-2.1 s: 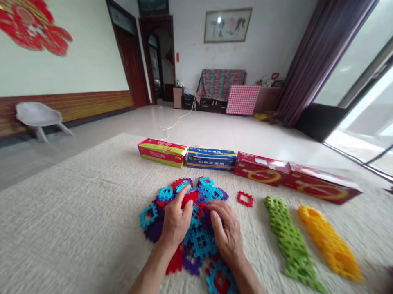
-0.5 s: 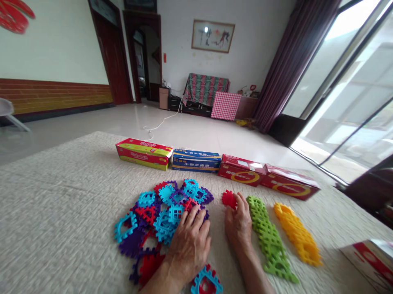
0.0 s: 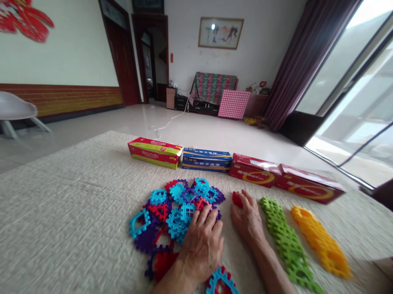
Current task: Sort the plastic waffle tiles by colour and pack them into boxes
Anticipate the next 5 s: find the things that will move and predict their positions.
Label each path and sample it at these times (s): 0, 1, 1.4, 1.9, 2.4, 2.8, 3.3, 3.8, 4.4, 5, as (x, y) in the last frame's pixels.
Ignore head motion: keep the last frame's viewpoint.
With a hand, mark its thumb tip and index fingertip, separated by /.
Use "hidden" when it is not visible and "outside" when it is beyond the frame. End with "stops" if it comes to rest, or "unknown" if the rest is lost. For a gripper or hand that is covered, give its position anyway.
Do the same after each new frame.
solid red waffle tile: (172, 185) (174, 183) (175, 185) (188, 195) (188, 195) (188, 195) (188, 195) (188, 195) hidden hidden
red cut-out waffle tile: (158, 210) (158, 210) (158, 210) (158, 210) (158, 210) (157, 203) (171, 202) (172, 198) (191, 196) (191, 196)
left hand: (223, 237)/(224, 222) (168, 184)/(174, 178) (168, 180)/(173, 171) (177, 181)/(180, 179) (152, 216)/(163, 200) (153, 209)/(162, 199) (172, 209)/(179, 197) (165, 201)/(170, 204) (150, 209)/(147, 206) (156, 188)/(162, 184)
right hand: (235, 204)/(234, 194) (207, 214)/(200, 204) (206, 213)/(201, 205) (207, 213)/(204, 198) (205, 215)/(203, 201) (205, 214)/(204, 201) (206, 214)/(204, 201) (206, 213)/(203, 202) (205, 213)/(203, 201) (207, 212)/(205, 199)

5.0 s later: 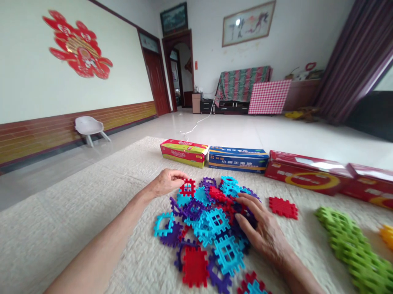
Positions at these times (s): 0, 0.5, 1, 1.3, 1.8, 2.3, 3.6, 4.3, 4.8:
red window waffle tile: (187, 188) (223, 198) (225, 199) (225, 199) (225, 199) (225, 199) hidden hidden hidden
red window waffle tile: hidden hidden hidden hidden hidden hidden (241, 208) (255, 196) (270, 195)
left hand: (184, 184)/(189, 181) (220, 187)/(225, 186) (196, 226)/(210, 199) (197, 205)/(206, 188) (202, 211)/(210, 191) (216, 201)/(222, 196) (219, 199)/(230, 200) (230, 190)/(239, 188) outside
right hand: (238, 214)/(236, 201) (241, 213)/(238, 198) (241, 213)/(237, 200) (240, 213)/(237, 200) (240, 212)/(237, 201) (241, 211)/(238, 200) (241, 215)/(239, 198) (255, 204)/(254, 191) (270, 200)/(268, 189)

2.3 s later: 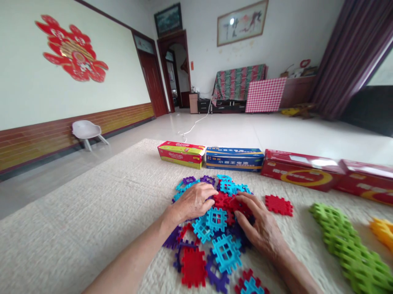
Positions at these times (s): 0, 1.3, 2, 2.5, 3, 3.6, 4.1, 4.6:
red window waffle tile: hidden (237, 207) (250, 196) (265, 194) (264, 193) (275, 191) (275, 191) (281, 190)
left hand: (213, 202)/(219, 197) (215, 199)/(227, 200) (226, 190)/(235, 188) outside (242, 232)/(248, 206) (255, 217)/(257, 203) (260, 218)/(269, 222) (248, 215)/(256, 207)
right hand: (237, 211)/(235, 200) (237, 214)/(235, 198) (251, 204)/(249, 191) (265, 199)/(263, 188) (266, 199)/(264, 189) (277, 198)/(276, 188) (278, 197)/(278, 188) (284, 197)/(283, 189)

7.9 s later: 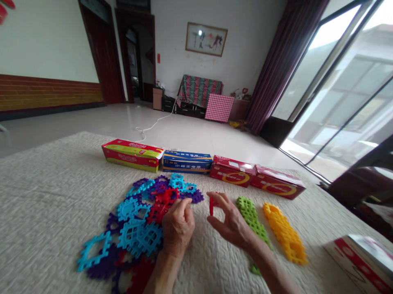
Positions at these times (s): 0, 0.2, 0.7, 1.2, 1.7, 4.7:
red window waffle tile: (211, 206) (205, 222) (214, 205) (220, 197) stops
left hand: (186, 204)/(192, 200) (186, 204)/(192, 200) (186, 205)/(192, 201) (185, 206)/(193, 201) (181, 198)/(189, 193) (172, 191)/(168, 190)
right hand: (213, 215)/(209, 196) (212, 232)/(208, 221) (219, 214)/(209, 202) (219, 220)/(213, 207) (215, 237)/(210, 231) unknown

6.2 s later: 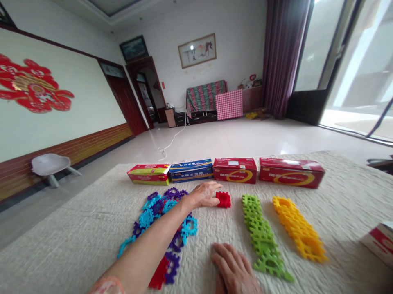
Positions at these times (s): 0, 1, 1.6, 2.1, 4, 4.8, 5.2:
red window waffle tile: hidden (177, 225) (201, 214) (207, 217) (223, 195) stops
red lattice waffle tile: hidden hidden hidden hidden (164, 229) (183, 218) (214, 221)
left hand: (214, 200)/(221, 189) (174, 225)/(180, 213) (197, 215)/(203, 213) (204, 224)/(207, 216) (165, 208)/(167, 199) (184, 226)/(182, 216) (218, 228)/(211, 218)

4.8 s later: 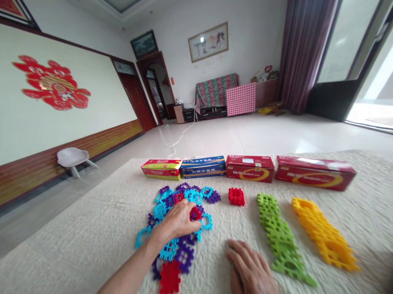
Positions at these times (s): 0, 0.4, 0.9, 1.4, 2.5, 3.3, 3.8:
red lattice waffle tile: (196, 213) (227, 219) (229, 199) (235, 194) stops
left hand: (197, 222)/(195, 212) (232, 226)/(224, 215) (227, 208)/(234, 199) (233, 199)/(238, 192) (188, 223)/(195, 218) (186, 218)/(192, 216) (187, 217)/(193, 215)
right hand: (240, 269)/(227, 254) (241, 273)/(226, 255) (241, 271)/(227, 256) (240, 271)/(226, 256) (234, 269)/(228, 254) (171, 289)/(165, 281) (176, 290)/(165, 282)

